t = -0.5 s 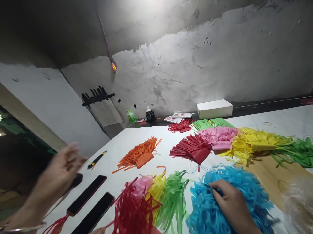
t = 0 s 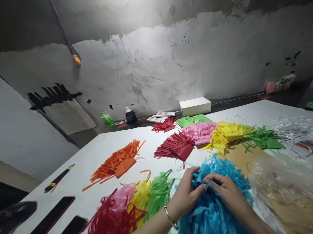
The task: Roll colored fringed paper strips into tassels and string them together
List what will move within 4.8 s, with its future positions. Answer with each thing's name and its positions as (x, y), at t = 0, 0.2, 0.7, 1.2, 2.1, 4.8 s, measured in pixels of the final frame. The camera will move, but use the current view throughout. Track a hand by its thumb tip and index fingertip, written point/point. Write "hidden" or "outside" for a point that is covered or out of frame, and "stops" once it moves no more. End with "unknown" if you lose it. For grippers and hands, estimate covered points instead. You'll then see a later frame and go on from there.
thick bundle of blue fringed paper: (215, 198) (215, 197) (214, 196) (214, 195) (217, 192) (155, 150)
left hand: (209, 189)/(203, 171) (205, 190)/(201, 172) (198, 187)/(198, 174) (195, 188)/(200, 175) (191, 187)/(200, 174) outside/(180, 215)
right hand: (205, 178)/(204, 184) (208, 177)/(205, 181) (210, 185)/(203, 186) (203, 183)/(205, 186) (206, 182)/(210, 187) (219, 221)/(215, 213)

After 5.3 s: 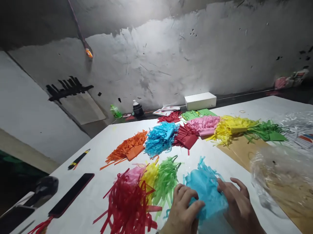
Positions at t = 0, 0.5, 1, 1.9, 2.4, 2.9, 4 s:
light blue fringed paper sheet: (206, 190) (203, 193) (202, 193) (197, 193) (195, 193) (194, 201) (196, 195)
left hand: (200, 212)/(204, 205) (182, 216)/(189, 206) (200, 219)/(203, 216) (192, 214)/(201, 211) (198, 218)/(199, 215) (185, 230)/(189, 220) (198, 220)/(206, 218)
right hand: (228, 194)/(220, 183) (235, 206)/(221, 187) (232, 213)/(218, 191) (230, 208)/(218, 193) unknown

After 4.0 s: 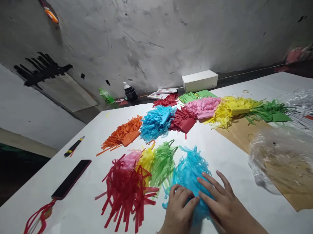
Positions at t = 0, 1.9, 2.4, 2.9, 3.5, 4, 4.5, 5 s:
light blue fringed paper sheet: (192, 179) (202, 166) (198, 166) (207, 174) (210, 183) (210, 184) (208, 179) (210, 181)
left hand: (192, 202)/(201, 199) (194, 191)/(199, 191) (197, 198)/(200, 197) (199, 203)/(205, 202) (205, 214)/(206, 207) (193, 206)/(202, 203) (192, 182)/(193, 189) (185, 177)/(188, 179)
right hand: (207, 201)/(200, 199) (216, 148)/(217, 143) (205, 190)/(191, 179) (217, 203)/(206, 192) (226, 205)/(212, 201) (223, 200)/(212, 200) (209, 173)/(211, 182) (213, 194)/(203, 190)

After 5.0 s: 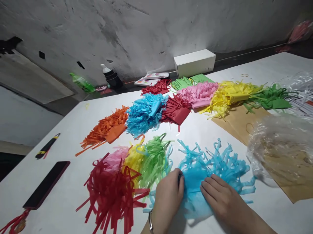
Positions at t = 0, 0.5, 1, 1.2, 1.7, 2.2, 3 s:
light blue fringed paper sheet: (205, 179) (205, 182) (207, 185) (207, 185) (206, 188) (206, 185) (207, 188)
left hand: (179, 176)/(182, 178) (199, 202)/(201, 201) (202, 208)/(203, 207) (198, 209)/(202, 208) (191, 195)/(194, 201) (199, 199)/(202, 198) (198, 200)/(201, 204)
right hand: (209, 194)/(198, 190) (216, 204)/(203, 197) (219, 210)/(207, 204) (225, 214)/(210, 206) (217, 190)/(215, 196) (214, 204)/(206, 202) (221, 200)/(217, 200)

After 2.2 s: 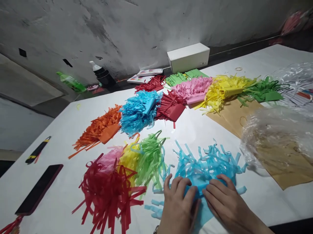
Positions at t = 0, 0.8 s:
right hand: (209, 196)/(202, 195) (216, 193)/(212, 193)

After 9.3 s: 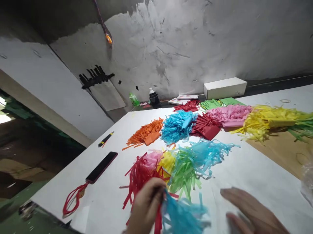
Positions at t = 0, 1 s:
light blue fringed paper sheet: (182, 213) (151, 172)
light blue fringed paper sheet: (206, 155) (221, 170)
left hand: (164, 188)/(167, 190) (230, 194)/(230, 195)

